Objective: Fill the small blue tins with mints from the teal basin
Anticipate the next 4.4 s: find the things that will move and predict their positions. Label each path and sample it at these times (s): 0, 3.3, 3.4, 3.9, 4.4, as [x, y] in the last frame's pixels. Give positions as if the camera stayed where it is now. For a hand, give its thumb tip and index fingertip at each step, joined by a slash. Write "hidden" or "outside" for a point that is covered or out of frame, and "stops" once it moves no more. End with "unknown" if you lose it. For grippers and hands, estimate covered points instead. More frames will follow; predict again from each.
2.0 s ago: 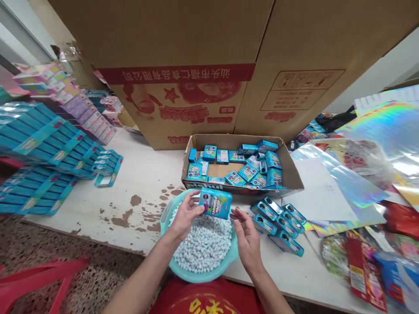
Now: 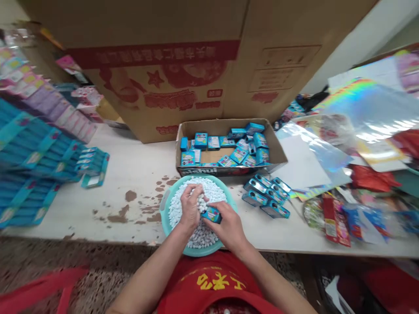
small blue tin: [210, 214] hidden hidden hidden outside

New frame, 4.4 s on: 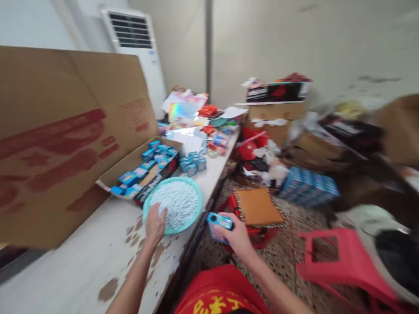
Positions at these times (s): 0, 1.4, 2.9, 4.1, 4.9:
small blue tin: [221, 224] [178, 188] [172, 180] [170, 180] [190, 168]
left hand: [164, 208]/[161, 202] [159, 182]/[161, 185] [154, 170]/[156, 175] [153, 172]/[155, 176] [144, 184]/[143, 184]
right hand: [212, 225]/[215, 216] [177, 193]/[174, 188] [171, 186]/[168, 180] [169, 187]/[165, 181] [189, 170]/[189, 167]

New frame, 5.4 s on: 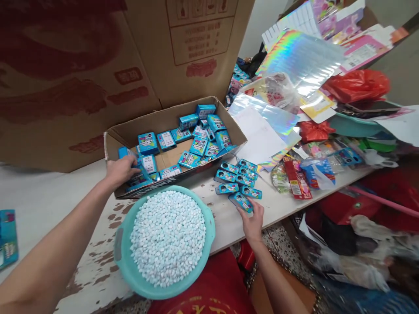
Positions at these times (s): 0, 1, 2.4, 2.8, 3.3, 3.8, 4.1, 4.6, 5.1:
small blue tin: [136, 173] [206, 239] [172, 242] [175, 242] [172, 237] [170, 234] [183, 238] [203, 240] [200, 236]
left hand: [142, 169]/[136, 167] [172, 207]/[173, 200] [143, 214]/[146, 227] [143, 212]/[148, 221] [144, 216]/[149, 214] [157, 232]/[158, 226] [166, 237]/[169, 216] [173, 215]/[173, 205] [173, 218]/[175, 213]
right hand: [240, 206]/[248, 199] [194, 251]/[208, 226] [159, 251]/[166, 237] [160, 253]/[168, 235] [159, 249]/[168, 232] [151, 249]/[165, 229] [163, 248]/[175, 229] [193, 250]/[203, 231] [189, 245]/[200, 228]

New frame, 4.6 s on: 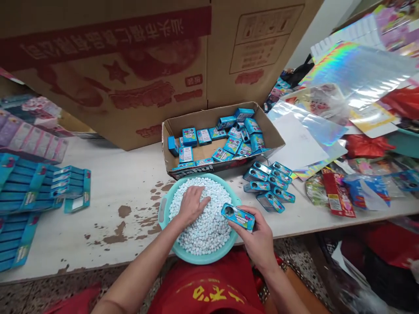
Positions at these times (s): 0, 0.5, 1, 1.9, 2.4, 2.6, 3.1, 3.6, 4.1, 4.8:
small blue tin: [238, 217] [234, 215] [213, 220] [214, 215] [217, 213] [215, 216] [229, 215] [256, 206] [261, 200] [261, 200]
small blue tin: [186, 154] [186, 154] [186, 154] [186, 154] [186, 154] [186, 154] [186, 154] [186, 154] [186, 156] [217, 195]
left hand: [207, 196]/[206, 188] [206, 199]/[208, 196] [199, 191]/[198, 196] [204, 184]/[198, 178] [205, 185]/[205, 184] [206, 188]/[207, 186] [208, 196]/[207, 189] [196, 163]/[195, 160] [187, 163]/[185, 147] [212, 191]/[209, 173]
right hand: [232, 220]/[239, 210] [227, 217]/[234, 208] [206, 222]/[211, 212] [206, 217]/[212, 207] [207, 217]/[214, 206] [207, 218]/[213, 207] [223, 220]/[230, 207] [254, 205]/[261, 202] [257, 204]/[278, 198] [214, 206]/[230, 183]

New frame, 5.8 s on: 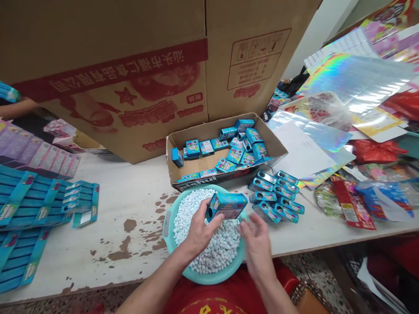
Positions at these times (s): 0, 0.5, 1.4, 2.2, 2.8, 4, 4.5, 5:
small blue tin: [227, 206] [245, 243] [219, 232] [221, 227] [220, 225] [239, 226] [219, 230] [215, 231]
left hand: [226, 219]/[223, 205] [200, 201]/[199, 196] [202, 200]/[202, 206] [209, 196]/[208, 198] [211, 194]/[210, 197] [217, 209]/[214, 208] [200, 200]/[201, 205] [200, 196]/[199, 206]
right hand: [240, 222]/[249, 210] [240, 233]/[246, 223] [210, 233]/[216, 222] [211, 230]/[217, 218] [211, 230]/[217, 216] [232, 231]/[238, 219] [212, 235]/[217, 221] [205, 235]/[211, 220]

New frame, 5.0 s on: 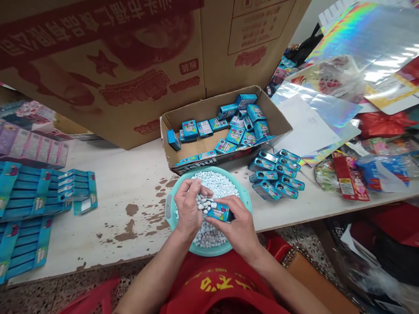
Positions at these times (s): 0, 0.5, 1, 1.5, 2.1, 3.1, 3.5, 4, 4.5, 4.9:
small blue tin: [217, 211] [222, 206] [221, 206] [219, 204] [222, 201] [270, 198] stops
small blue tin: [174, 140] [174, 140] [174, 140] [174, 140] [174, 140] [171, 131] [178, 142] [219, 191] [254, 205] [243, 212]
left hand: [201, 179]/[201, 188] [207, 178]/[206, 183] [206, 177]/[207, 184] [205, 179]/[207, 182] [221, 201]/[228, 172] [180, 138]/[177, 130] [180, 142]/[176, 136] [214, 212]/[218, 186] [203, 186]/[200, 179] [211, 185]/[206, 188]
right hand: [208, 215]/[213, 201] [211, 212]/[217, 198] [211, 210]/[218, 195] [209, 212]/[217, 195] [212, 204]/[218, 192] [269, 199]/[276, 195] [270, 206]/[296, 203] [232, 207]/[245, 177] [257, 202]/[262, 194] [240, 207]/[244, 199]

